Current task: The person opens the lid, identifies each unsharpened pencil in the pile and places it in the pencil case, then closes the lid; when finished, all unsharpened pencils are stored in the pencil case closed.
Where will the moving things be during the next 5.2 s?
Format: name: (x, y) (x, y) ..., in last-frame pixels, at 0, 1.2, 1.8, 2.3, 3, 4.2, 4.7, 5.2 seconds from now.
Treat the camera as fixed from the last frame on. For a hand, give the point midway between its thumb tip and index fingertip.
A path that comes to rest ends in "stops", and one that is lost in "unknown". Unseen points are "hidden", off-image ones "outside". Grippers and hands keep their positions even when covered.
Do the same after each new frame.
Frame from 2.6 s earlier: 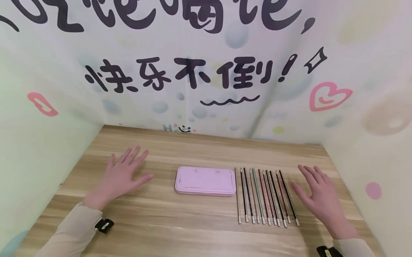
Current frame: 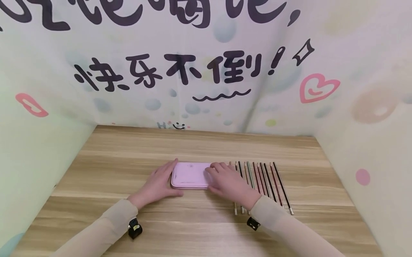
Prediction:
right hand: (206, 178) (201, 181) (201, 177) (199, 176) (200, 181) (216, 178) (218, 177) (219, 175)

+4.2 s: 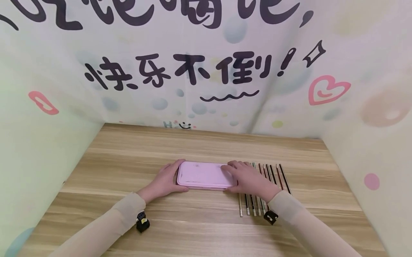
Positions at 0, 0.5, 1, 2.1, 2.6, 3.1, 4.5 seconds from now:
pink pencil case: (207, 175) (206, 175) (206, 175) (207, 171) (207, 167) stops
right hand: (222, 179) (224, 177) (225, 176) (234, 152) (234, 147) (233, 146) (240, 172)

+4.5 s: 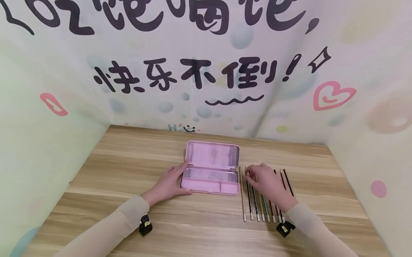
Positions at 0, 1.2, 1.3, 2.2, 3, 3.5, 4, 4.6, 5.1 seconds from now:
tan unsharpened pencil: (242, 193) (242, 193) (242, 193) (242, 193) (248, 181) (254, 172) (246, 162) (231, 159) (220, 164)
right hand: (244, 176) (240, 189) (241, 189) (241, 192) (249, 183) (254, 173) (245, 162) (231, 160) (222, 164)

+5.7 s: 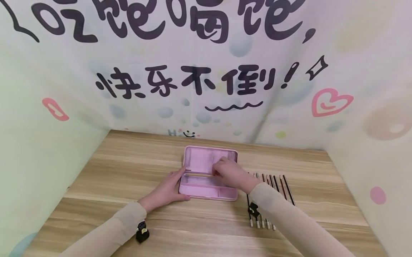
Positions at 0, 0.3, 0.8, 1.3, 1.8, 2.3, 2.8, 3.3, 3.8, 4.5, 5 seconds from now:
right hand: (214, 176) (212, 176) (212, 177) (214, 177) (224, 177) (240, 181) (248, 189) (250, 194) (252, 197) stops

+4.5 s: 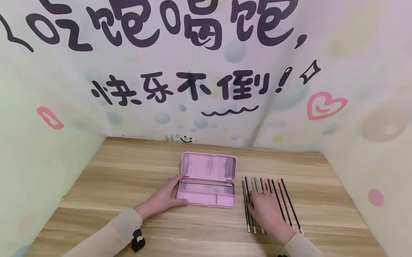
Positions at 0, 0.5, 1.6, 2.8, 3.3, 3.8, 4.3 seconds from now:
dark blue unsharpened pencil: (250, 203) (250, 203) (254, 188) (240, 176) (225, 181) (212, 183) (207, 185)
right hand: (248, 201) (250, 203) (253, 188) (238, 177) (226, 182) (216, 185) (212, 186)

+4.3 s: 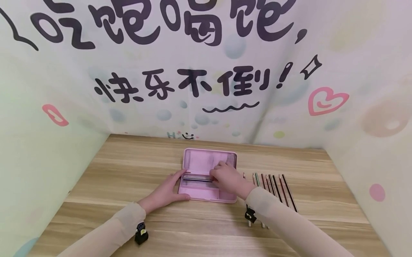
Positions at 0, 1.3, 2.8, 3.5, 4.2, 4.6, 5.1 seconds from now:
green unsharpened pencil: (257, 181) (257, 181) (257, 181) (257, 181) (257, 181) (261, 200) (260, 199)
right hand: (213, 182) (212, 180) (246, 184) (258, 193) (259, 197) stops

